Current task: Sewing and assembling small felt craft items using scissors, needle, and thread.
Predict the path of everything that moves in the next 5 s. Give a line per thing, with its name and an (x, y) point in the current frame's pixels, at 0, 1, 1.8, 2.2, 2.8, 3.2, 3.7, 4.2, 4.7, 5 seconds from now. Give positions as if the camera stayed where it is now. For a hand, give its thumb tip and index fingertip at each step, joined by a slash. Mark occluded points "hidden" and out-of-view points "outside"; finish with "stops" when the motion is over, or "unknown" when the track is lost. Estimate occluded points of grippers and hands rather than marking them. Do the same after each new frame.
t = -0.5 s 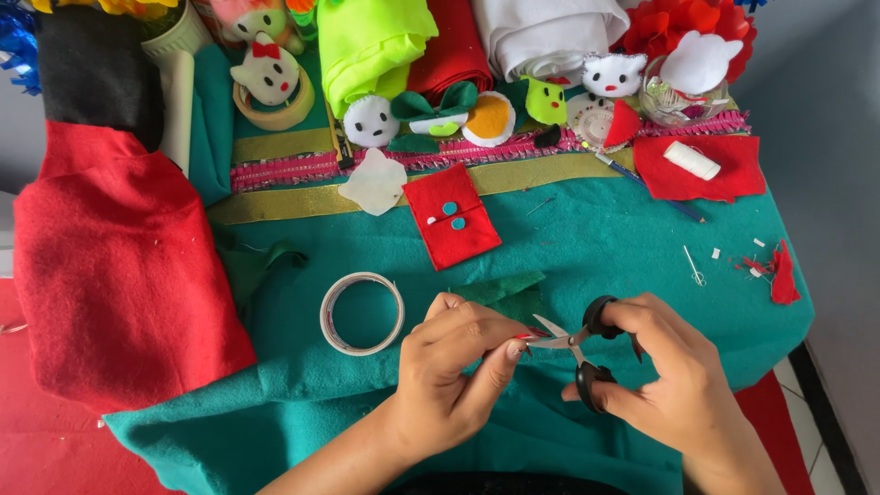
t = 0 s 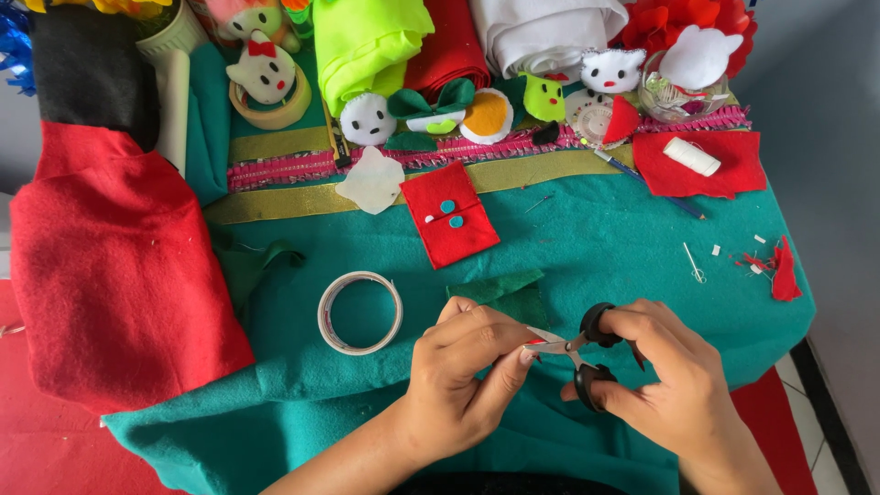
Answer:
small black-handled scissors: (577, 349) (581, 349) (593, 340) (644, 272) (665, 275) stops
tiny red felt piece: (535, 342) (546, 341) (555, 325) (524, 334) stops
left hand: (528, 348)/(543, 343) (540, 347)/(560, 339) (549, 331)/(558, 331) (493, 285)/(505, 296) (460, 207)/(474, 215) (491, 232)/(493, 243) (492, 237)/(489, 252) (487, 227)/(487, 238) (488, 230)/(487, 240) (493, 236)/(490, 248)
right hand: (584, 373)/(599, 334) (567, 382)/(602, 337) (584, 363)/(612, 337) (642, 289)/(664, 279) (585, 216)/(599, 183) (576, 240)/(580, 180) (574, 245)/(559, 201) (573, 240)/(569, 236) (574, 242)/(585, 256) (575, 243)/(586, 261)

